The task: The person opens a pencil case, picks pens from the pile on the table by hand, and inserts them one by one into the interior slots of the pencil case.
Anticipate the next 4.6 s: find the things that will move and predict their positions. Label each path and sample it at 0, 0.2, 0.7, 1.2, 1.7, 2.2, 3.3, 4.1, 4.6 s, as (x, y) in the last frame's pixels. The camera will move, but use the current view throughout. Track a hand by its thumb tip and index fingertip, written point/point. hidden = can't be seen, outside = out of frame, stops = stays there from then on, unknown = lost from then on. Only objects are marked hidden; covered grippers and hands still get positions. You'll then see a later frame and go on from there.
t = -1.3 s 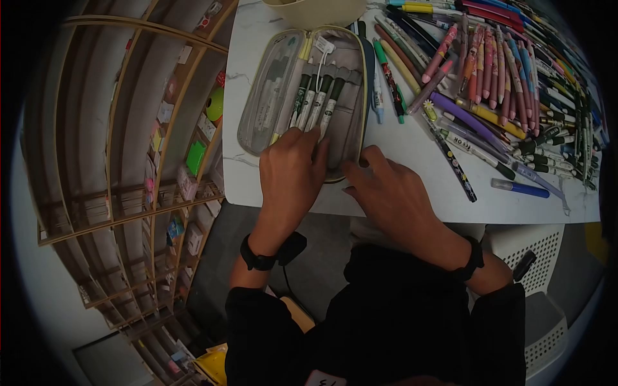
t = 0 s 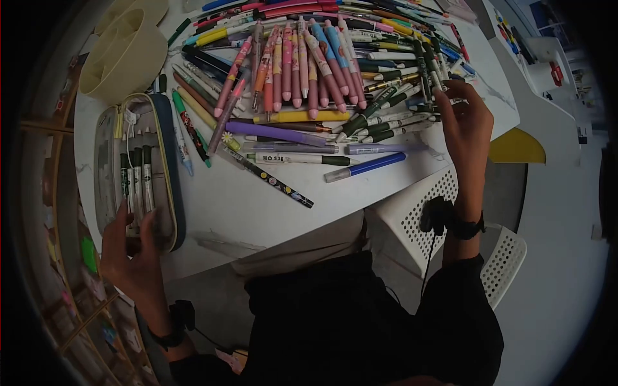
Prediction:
dark green and white pen: (435, 71) (440, 65) (460, 33) (238, 160) (142, 227) (144, 187) (155, 178) (152, 200) (152, 200)
left hand: (143, 218)/(124, 204) (146, 228)/(122, 210) (138, 251)/(115, 241) (189, 268)/(152, 246) (154, 254)/(138, 242) (153, 222)/(143, 208) (166, 194)/(156, 181) (112, 225)/(87, 208) (126, 252)/(109, 244)
right hand: (436, 93)/(443, 82) (427, 78)/(437, 80) (455, 51)/(453, 46) (229, 205)/(230, 172) (192, 275)/(175, 244) (197, 255)/(178, 232) (201, 251)/(188, 237) (196, 249)/(189, 238) (191, 252)/(187, 246)

